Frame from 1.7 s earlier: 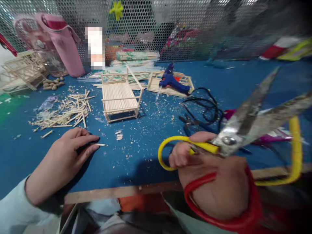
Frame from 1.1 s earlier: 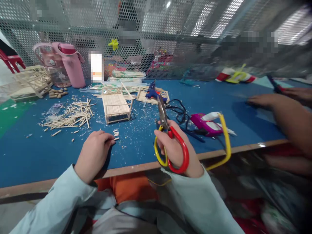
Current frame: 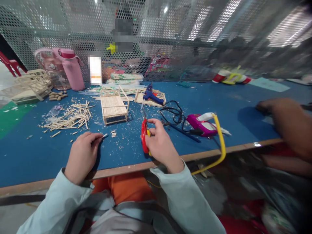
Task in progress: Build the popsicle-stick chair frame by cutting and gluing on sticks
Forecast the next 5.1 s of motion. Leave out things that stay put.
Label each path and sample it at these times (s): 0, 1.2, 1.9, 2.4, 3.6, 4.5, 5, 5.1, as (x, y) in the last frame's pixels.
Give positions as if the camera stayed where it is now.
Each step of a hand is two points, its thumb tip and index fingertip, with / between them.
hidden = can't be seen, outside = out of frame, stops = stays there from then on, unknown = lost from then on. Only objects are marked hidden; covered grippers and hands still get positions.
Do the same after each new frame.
blue hot glue gun: (151, 96) (151, 96) (153, 91) (169, 71) (151, 81) (128, 107) stops
wooden stick chair frame: (114, 108) (114, 108) (114, 108) (116, 105) (117, 102) (115, 103) stops
left hand: (101, 137)/(102, 137) (98, 139)/(97, 137) (99, 106)/(102, 109) (105, 112)/(107, 113) (108, 116)/(110, 114) (108, 119)/(106, 117) stops
right hand: (142, 135)/(144, 122) (169, 115)/(166, 111) (153, 94)/(152, 93) (168, 72)/(163, 76) (154, 89)/(146, 103) (133, 113)/(140, 125) (131, 112)/(141, 122) (131, 114)/(140, 125)

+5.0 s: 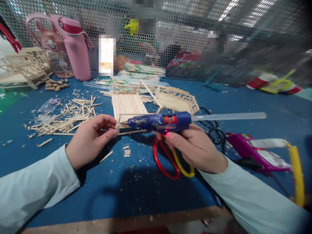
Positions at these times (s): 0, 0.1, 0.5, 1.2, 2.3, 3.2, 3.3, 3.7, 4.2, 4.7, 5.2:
blue hot glue gun: (159, 123) (158, 122) (165, 123) (177, 106) (180, 109) stops
short cut stick piece: (126, 147) (126, 147) (126, 147) (126, 147) (124, 144) (126, 136) (129, 125) (122, 124) (120, 125) stops
left hand: (118, 131)/(116, 124) (119, 130)/(116, 125) (118, 130)/(116, 124) (119, 132)/(113, 128) (115, 129)/(107, 125) (121, 139)/(122, 141) (117, 132)/(113, 128) (119, 130)/(116, 128) stops
right hand: (163, 131)/(175, 147) (161, 132)/(173, 151) (170, 133)/(164, 144) (181, 111)/(178, 102) (126, 142)/(127, 144) (128, 134)/(125, 135) (131, 125)/(128, 126) (127, 121)/(124, 124) (125, 122)/(122, 126) stops

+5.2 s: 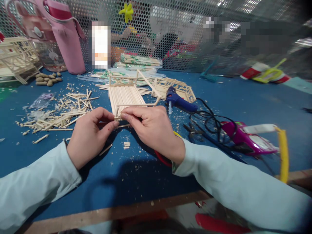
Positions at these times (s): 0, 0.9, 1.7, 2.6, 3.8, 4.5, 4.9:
short cut stick piece: (127, 144) (127, 144) (127, 144) (125, 131) (159, 153) (126, 116) (124, 116)
left hand: (118, 122)/(114, 121) (118, 122)/(114, 122) (116, 122)/(109, 112) (118, 128)/(118, 127) (105, 109)/(98, 103) (123, 121)/(117, 110) (124, 119)/(121, 117)
right hand: (122, 113)/(119, 119) (128, 117)/(118, 116) unknown

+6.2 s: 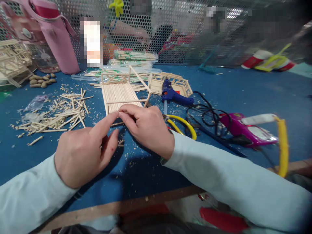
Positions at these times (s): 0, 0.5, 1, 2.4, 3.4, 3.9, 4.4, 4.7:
short cut stick piece: (118, 113) (117, 113) (122, 119) (118, 112) stops
left hand: (115, 131)/(117, 116) (105, 115)/(95, 81) (114, 124)/(113, 127) (113, 116)/(109, 108) (113, 116)/(115, 114) (112, 117)/(115, 115) (111, 119)/(114, 108) (102, 119)/(97, 101)
right hand: (119, 112)/(117, 115) (120, 112)/(118, 114) (126, 120)/(122, 120) (122, 112)/(120, 115) (121, 113)/(118, 115) (121, 113)/(118, 113) (121, 113)/(118, 115) (121, 113)/(118, 116)

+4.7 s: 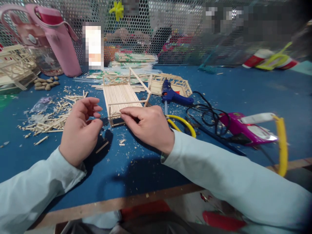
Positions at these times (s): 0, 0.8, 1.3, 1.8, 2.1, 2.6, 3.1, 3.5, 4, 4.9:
blue hot glue gun: (173, 94) (173, 94) (173, 94) (173, 94) (169, 93) (248, 29) (160, 100) stops
left hand: (104, 119)/(99, 102) (106, 115)/(96, 101) (114, 120)/(110, 118) (122, 139)/(121, 151) (128, 153)/(125, 164) (87, 104)/(91, 115) (101, 108)/(105, 118) (102, 109)/(107, 117) (103, 109)/(108, 118) (100, 108)/(104, 117)
right hand: (122, 114)/(119, 116) (122, 114)/(120, 116) (121, 119)/(116, 117) (175, 91)/(166, 83) (178, 102)/(172, 95) (237, 53)/(201, 60) (160, 109)/(165, 119) (160, 108)/(156, 112) (160, 108)/(158, 114) (161, 108)/(161, 115)

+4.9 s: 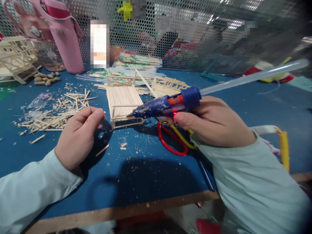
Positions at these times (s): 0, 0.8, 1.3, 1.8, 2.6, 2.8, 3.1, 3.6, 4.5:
blue hot glue gun: (168, 105) (174, 92) (172, 95) (196, 97) (163, 107) (163, 107) (162, 106) (163, 107) (194, 84)
short cut stick piece: hidden (122, 128) (120, 129) (117, 132) (118, 132) (118, 131) (118, 132) (118, 131) (125, 138)
left hand: (102, 109)/(106, 118) (119, 129)/(120, 136) (117, 127)/(118, 135) (116, 129)/(114, 142) (117, 129)/(115, 141) (117, 129)/(116, 140) (117, 129)/(116, 141) (118, 130)/(116, 141) (123, 137)/(124, 143)
right hand: (170, 114)/(167, 121) (174, 98)/(172, 89) (170, 100)/(170, 91) (187, 111)/(182, 112) (161, 118)/(161, 128) (161, 118)/(163, 129) (161, 119)/(163, 129) (161, 118)/(162, 129) (190, 93)/(188, 80)

